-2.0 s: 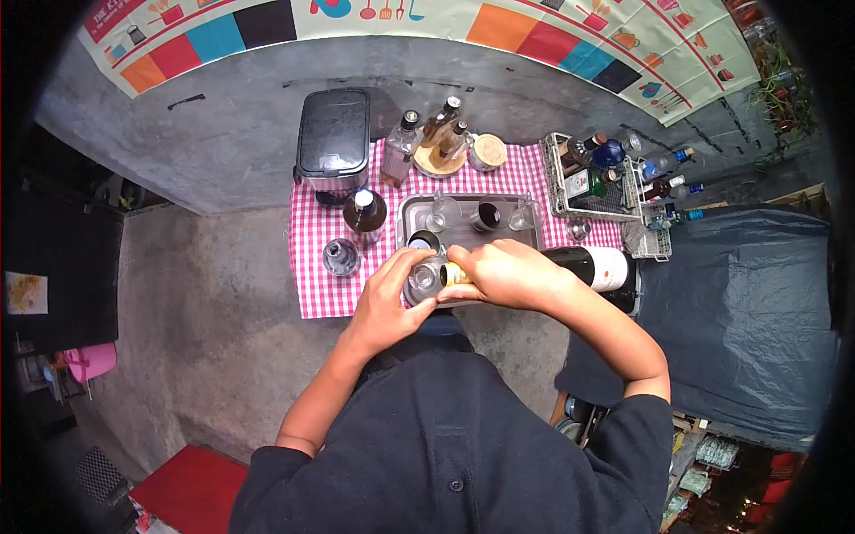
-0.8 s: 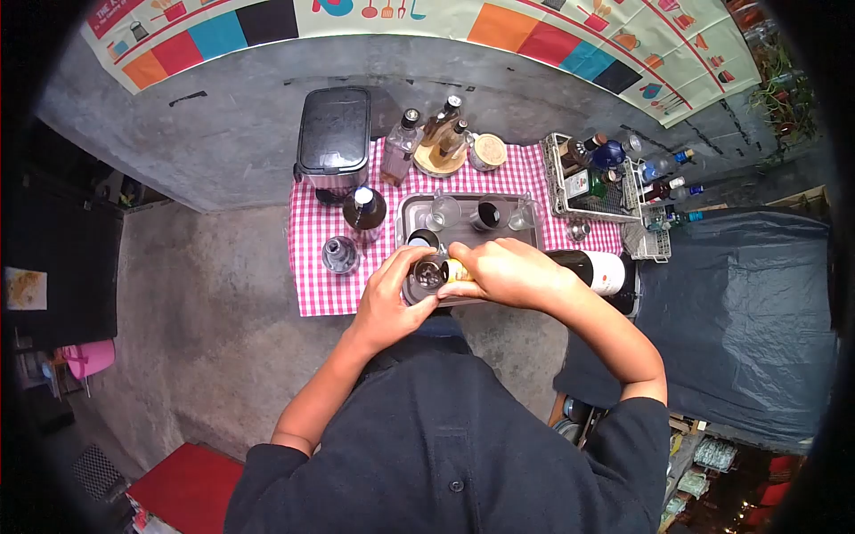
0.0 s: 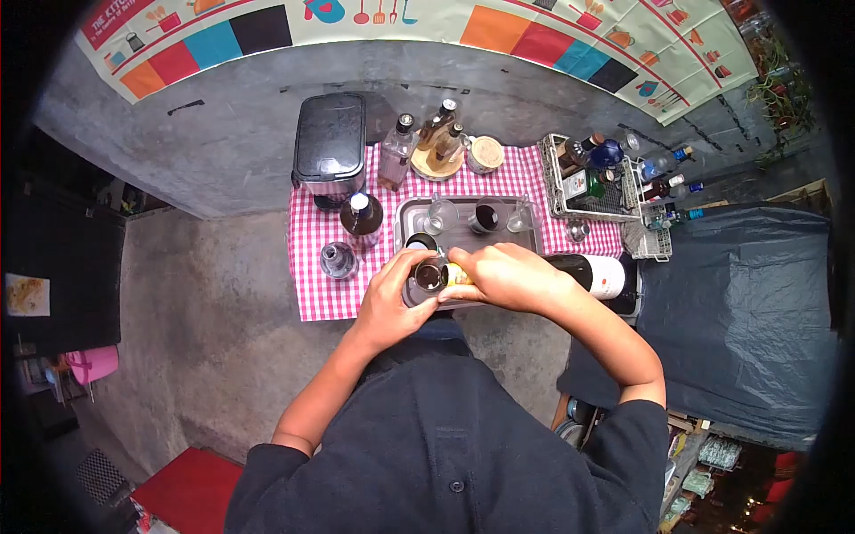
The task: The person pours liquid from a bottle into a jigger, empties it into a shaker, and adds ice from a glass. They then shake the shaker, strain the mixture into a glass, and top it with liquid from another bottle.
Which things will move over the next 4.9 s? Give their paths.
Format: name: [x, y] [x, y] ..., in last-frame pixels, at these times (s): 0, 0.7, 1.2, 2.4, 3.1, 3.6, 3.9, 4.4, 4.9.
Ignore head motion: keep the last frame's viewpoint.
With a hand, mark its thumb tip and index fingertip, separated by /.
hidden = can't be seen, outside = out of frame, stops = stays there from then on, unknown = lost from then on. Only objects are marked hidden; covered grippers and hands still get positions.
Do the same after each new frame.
green wine bottle with yellow neck: [568, 272] [567, 270] [567, 270] [594, 171] [536, 159] stops
clear shot glass (jigger): [426, 279] [421, 279] [423, 279] [463, 228] [461, 242] [474, 236] [467, 242] [434, 257] [413, 259]
left hand: [437, 296]/[432, 255] [431, 296]/[427, 255] [434, 296]/[429, 255] [482, 240]/[458, 207] [480, 247]/[451, 224] [493, 245]/[464, 218] [486, 250]/[458, 226] [451, 266]/[430, 243] [426, 268]/[407, 247]
right hand: [443, 299]/[463, 263] [438, 300]/[457, 262] [439, 299]/[460, 264] [650, 143]/[629, 140] [550, 124]/[552, 131] [547, 144]/[556, 121] [565, 170]/[577, 142] [512, 274]/[514, 224] [500, 291]/[514, 246]

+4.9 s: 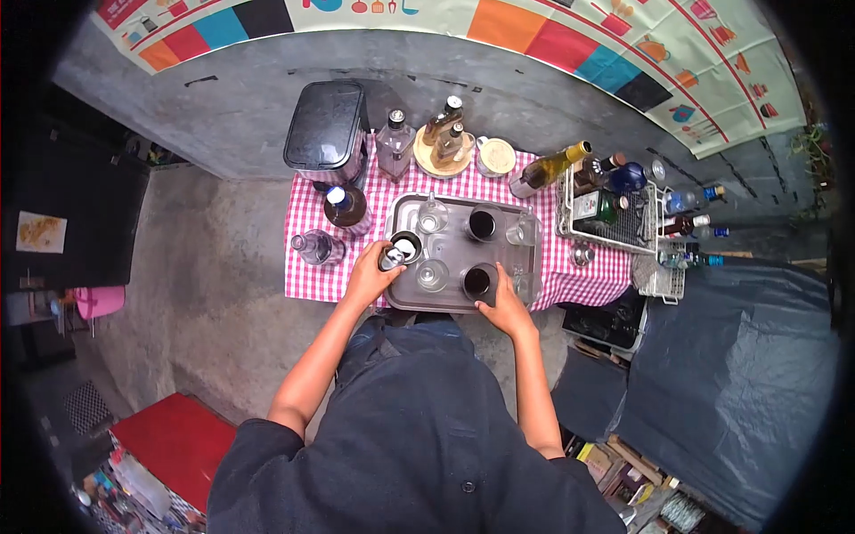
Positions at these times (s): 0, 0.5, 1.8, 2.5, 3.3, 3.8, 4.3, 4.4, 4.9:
green wine bottle with yellow neck: [545, 171] [545, 171] [545, 171] [544, 171] [552, 181] [592, 210] [510, 255] [509, 260] [541, 284]
clear shot glass (jigger): [391, 258] [400, 251] [426, 238] [436, 230] [427, 231] [434, 206] [417, 221] [417, 232] [401, 272]
left hand: [403, 269]/[388, 244] [408, 263]/[396, 236] [441, 247]/[423, 225] [454, 239]/[432, 217] [448, 240]/[422, 218] [451, 222]/[430, 187] [436, 244]/[418, 197] [432, 256]/[418, 206] [412, 294]/[413, 242]
right hand: [477, 305]/[502, 261] [477, 303]/[505, 267] [550, 238]/[567, 208] [548, 157]/[551, 129] [552, 167]/[543, 152] [677, 224]/[639, 195] [475, 245]/[491, 228] [456, 262]/[479, 231] [422, 292]/[449, 254]

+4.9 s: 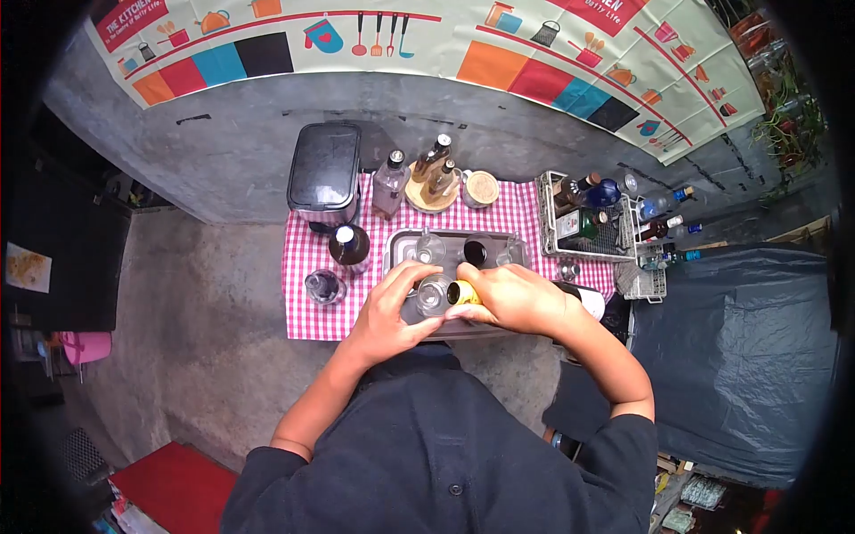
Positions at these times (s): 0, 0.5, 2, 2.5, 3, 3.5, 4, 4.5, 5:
green wine bottle with yellow neck: [545, 298] [542, 314] [545, 322] [547, 321] [550, 320] [553, 317] [556, 314] [572, 277] [568, 199]
clear shot glass (jigger): [427, 299] [405, 316] [405, 323] [407, 322] [412, 319] [415, 317] [435, 305] [456, 281] [459, 271]
left hand: [438, 319]/[437, 271] [415, 335]/[415, 291] [417, 342]/[412, 300] [420, 339]/[412, 299] [424, 337]/[418, 295] [426, 334]/[422, 293] [441, 324]/[439, 283] [472, 300]/[459, 262] [477, 284]/[457, 254]
right hand: [451, 315]/[468, 280] [424, 337]/[452, 303] [419, 345]/[449, 315] [422, 345]/[452, 313] [424, 342]/[455, 311] [429, 339]/[454, 307] [449, 328]/[471, 295] [580, 242]/[567, 239] [606, 162]/[606, 171]

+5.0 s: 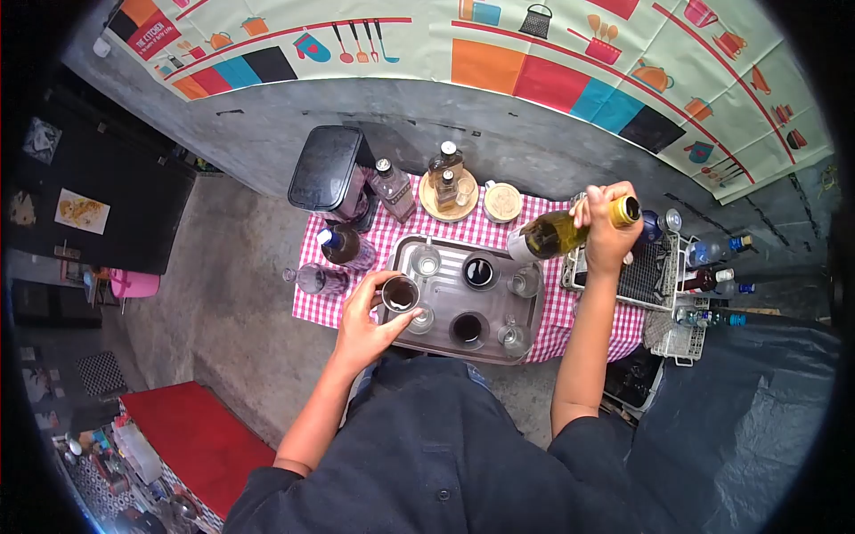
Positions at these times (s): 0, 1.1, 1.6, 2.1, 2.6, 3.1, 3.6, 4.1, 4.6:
clear shot glass (jigger): [398, 295] [418, 294] [388, 298] [370, 301] [381, 295] [381, 286] [385, 297] [357, 321] [317, 321]
left hand: [416, 312]/[400, 277] [430, 309]/[408, 278] [403, 312]/[388, 283] [385, 314]/[376, 290] [391, 308]/[381, 284] [386, 295]/[378, 267] [389, 310]/[379, 285] [371, 329]/[353, 310] [330, 328]/[317, 310]
right hand: [596, 190]/[602, 203] [553, 209]/[569, 192] [505, 316]/[526, 280] [462, 344]/[491, 309] [462, 350]/[496, 321] [466, 343]/[496, 313] [469, 342]/[496, 311] [472, 338]/[491, 302] [414, 334]/[417, 308]

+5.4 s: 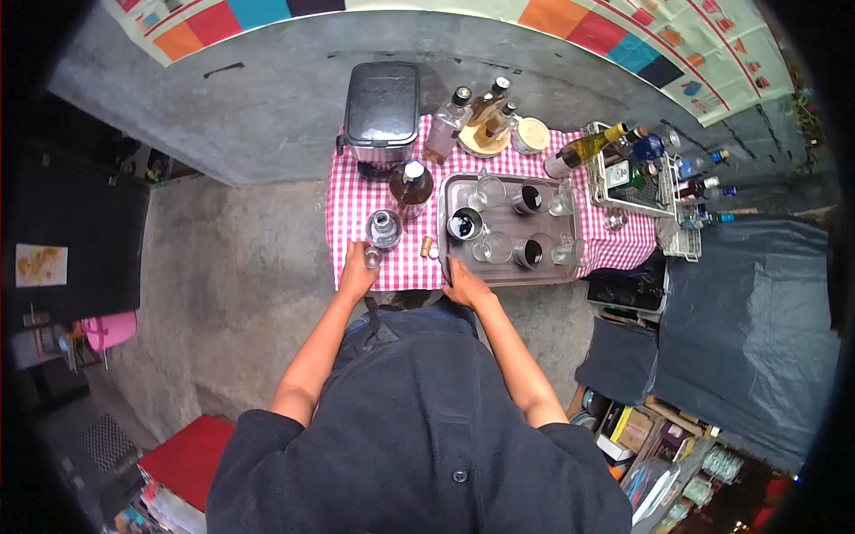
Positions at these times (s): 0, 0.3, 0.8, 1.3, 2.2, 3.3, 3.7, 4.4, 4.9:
clear shot glass (jigger): [373, 258] [373, 258] [388, 265] [390, 262] [398, 256] stops
steel cocktail shaker cup: [465, 224] [465, 224] [465, 224] [465, 224] [465, 224] [465, 224] [464, 225] [494, 224] [551, 229]
domed steel shaker lid: [616, 219] [616, 219] [616, 219] [616, 219] [617, 222] [588, 238] [563, 243] [546, 227] [572, 216]
left hand: [373, 265]/[366, 247] [375, 267]/[366, 247] [395, 271]/[378, 254] [398, 271]/[378, 252] [490, 248]/[483, 242] [463, 250]/[437, 214] [471, 242]/[453, 208] [503, 251]/[490, 203] [566, 255]/[551, 194]
right hand: [442, 287]/[452, 254] [441, 284]/[453, 254] [442, 283]/[452, 254] [454, 287]/[463, 261] [614, 235]/[629, 217] [587, 246]/[593, 226] [557, 254]/[569, 231] [542, 239]/[549, 208] [588, 241]/[592, 193]

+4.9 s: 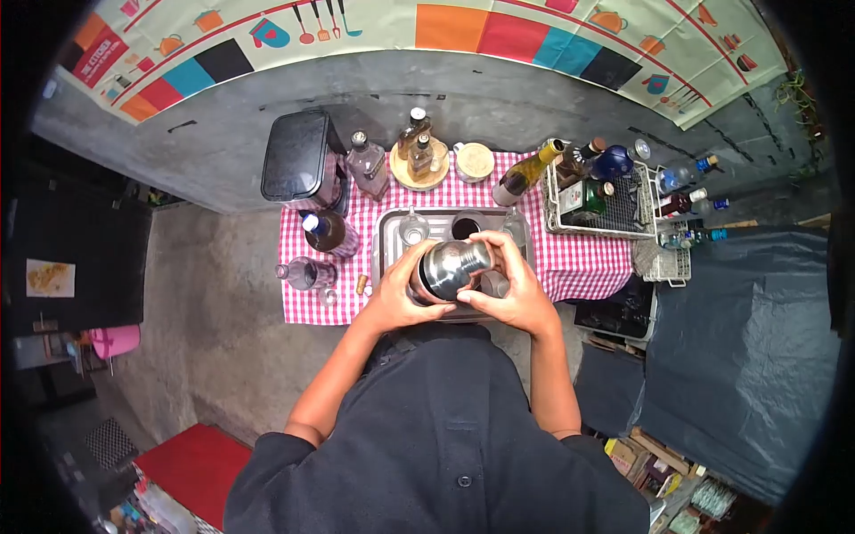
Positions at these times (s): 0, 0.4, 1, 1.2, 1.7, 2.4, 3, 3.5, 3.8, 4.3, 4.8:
steel cocktail shaker cup: [427, 282] [483, 279] [557, 276] [562, 277] [530, 271] [458, 259] [498, 254] [505, 250] [477, 246] [445, 292] [389, 302]
domed steel shaker lid: [456, 266] [522, 264] [593, 259] [599, 261] [565, 256] [472, 227] [489, 215] [507, 220] [480, 207] [477, 272] [404, 272]
left hand: [450, 309]/[434, 242] [497, 305]/[480, 232] [556, 299]/[544, 207] [564, 308]/[546, 208] [536, 307]/[530, 201] [473, 297]/[454, 191] [513, 248]/[500, 192] [532, 273]/[497, 172] [498, 266]/[459, 195] [451, 340]/[463, 245] [385, 344]/[414, 268]
right hand: [461, 297]/[474, 239] [499, 300]/[518, 230] [563, 302]/[582, 222] [569, 304]/[589, 225] [540, 307]/[554, 216] [447, 297]/[455, 210] [460, 280]/[488, 206] [472, 285]/[487, 210] [465, 283]/[482, 209] [460, 326]/[429, 233] [406, 351]/[369, 242]

